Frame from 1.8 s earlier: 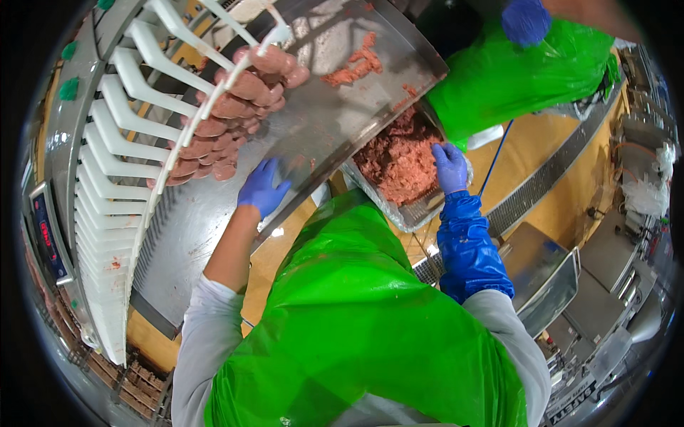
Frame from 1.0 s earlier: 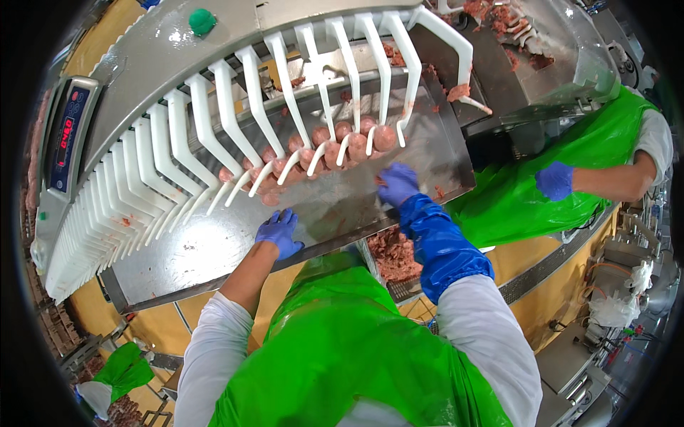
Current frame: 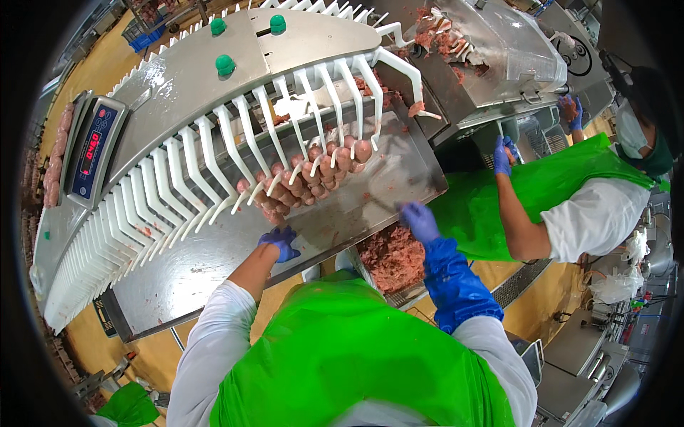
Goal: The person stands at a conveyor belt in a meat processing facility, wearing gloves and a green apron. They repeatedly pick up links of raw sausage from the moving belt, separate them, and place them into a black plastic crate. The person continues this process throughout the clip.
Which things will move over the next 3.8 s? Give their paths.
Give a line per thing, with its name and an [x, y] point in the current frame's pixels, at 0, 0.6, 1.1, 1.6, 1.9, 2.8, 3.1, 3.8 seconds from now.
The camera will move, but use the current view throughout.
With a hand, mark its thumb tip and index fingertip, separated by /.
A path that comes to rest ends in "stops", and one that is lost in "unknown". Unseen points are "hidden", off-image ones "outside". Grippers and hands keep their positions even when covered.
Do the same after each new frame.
left hand: [298, 253]/[293, 232] [232, 271]/[227, 260] [210, 262]/[208, 249] [223, 265]/[219, 251] [216, 271]/[212, 260] [217, 235]/[214, 228] [216, 244]/[211, 234] [223, 272]/[221, 248]
right hand: [405, 209]/[401, 202] [450, 108]/[441, 110] [417, 255]/[418, 253] [412, 277]/[413, 277] [409, 258]/[409, 257] [416, 290]/[417, 290] [420, 272]/[420, 272] [409, 189]/[406, 186]

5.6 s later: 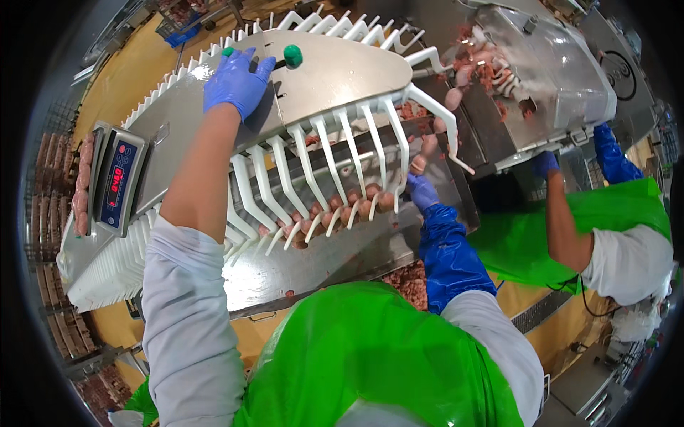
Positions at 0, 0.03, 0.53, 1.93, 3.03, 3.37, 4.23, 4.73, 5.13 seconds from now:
string of raw sausage links: [437, 127] [438, 131] [415, 169] [379, 200] [392, 192] [383, 200] [403, 178] [402, 176] [395, 182]
left hand: [271, 59]/[249, 48] [273, 58]/[252, 47] [267, 61]/[254, 35] [328, 286]/[352, 277] [398, 256]/[379, 237] [380, 259]/[372, 244] [392, 192]/[385, 185] [380, 183]/[381, 175] [366, 186]/[374, 183]
right hand: [403, 176]/[401, 182] [401, 187]/[401, 193] [385, 251]/[393, 250] [434, 209]/[444, 208] [395, 228]/[386, 230] [388, 219]/[370, 209] [419, 224]/[415, 217] unknown

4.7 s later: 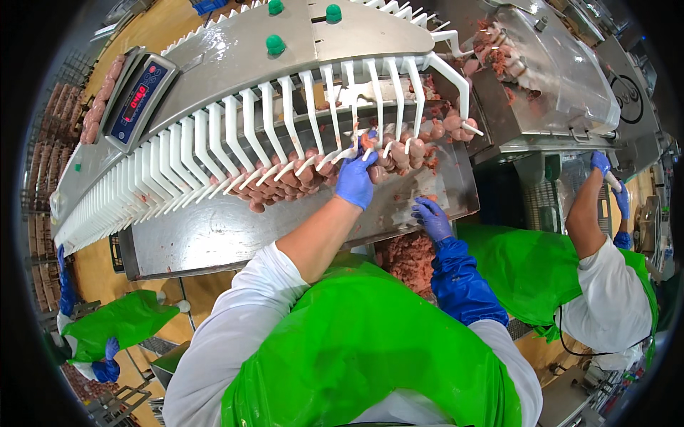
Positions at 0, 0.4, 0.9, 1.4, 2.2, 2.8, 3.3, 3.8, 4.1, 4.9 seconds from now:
string of raw sausage links: [395, 153] [388, 157] [393, 157] [382, 167] [384, 166] [407, 160] [414, 149] [415, 154] [395, 176] [383, 175]
left hand: [370, 147]/[371, 140] [356, 149]/[364, 147] [313, 204]/[308, 202] [335, 215]/[334, 212] [354, 217]/[360, 206] [434, 197]/[427, 198] [422, 157]/[434, 163] [366, 148]/[393, 162] [379, 213]/[391, 223] [392, 222]/[392, 228]

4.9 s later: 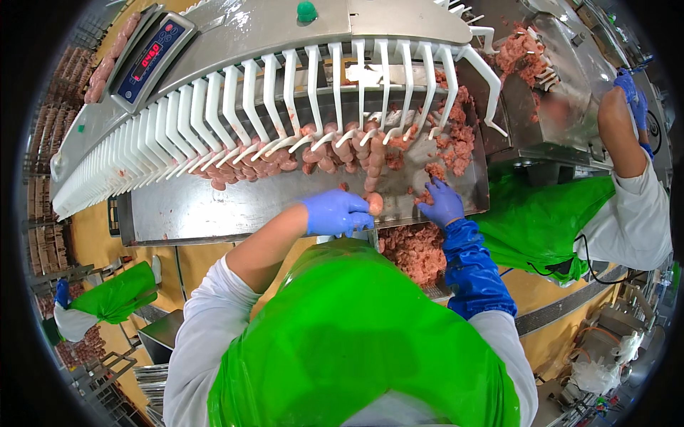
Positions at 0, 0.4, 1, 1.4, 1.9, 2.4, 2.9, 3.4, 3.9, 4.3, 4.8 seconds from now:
string of raw sausage links: [366, 165] [365, 158] [417, 204] [401, 197] [397, 179] [389, 183] [364, 170] [360, 149] stops
large clump of minced meat: [518, 56] [518, 56] [518, 56] [518, 56] [518, 56] [518, 56] [518, 56] [513, 47] [504, 58] [486, 108] [466, 152]
left hand: [366, 220]/[368, 225] [402, 222]/[397, 208] [378, 190]/[380, 184] [408, 207]/[414, 205] [405, 187]/[407, 188] [389, 221]/[391, 218] [360, 195]/[366, 183] [344, 215]/[349, 193] [305, 226]/[305, 222] [285, 215]/[287, 208] [305, 211]/[297, 182]
right hand: [425, 205]/[429, 184] [392, 227]/[393, 226] [538, 265]/[534, 269] [466, 242]/[467, 232] [407, 204]/[409, 175] [422, 198]/[417, 172] [397, 175]/[383, 147] [506, 49]/[527, 41] [492, 66]/[513, 54] [493, 82]/[492, 78] [463, 153]/[479, 153]

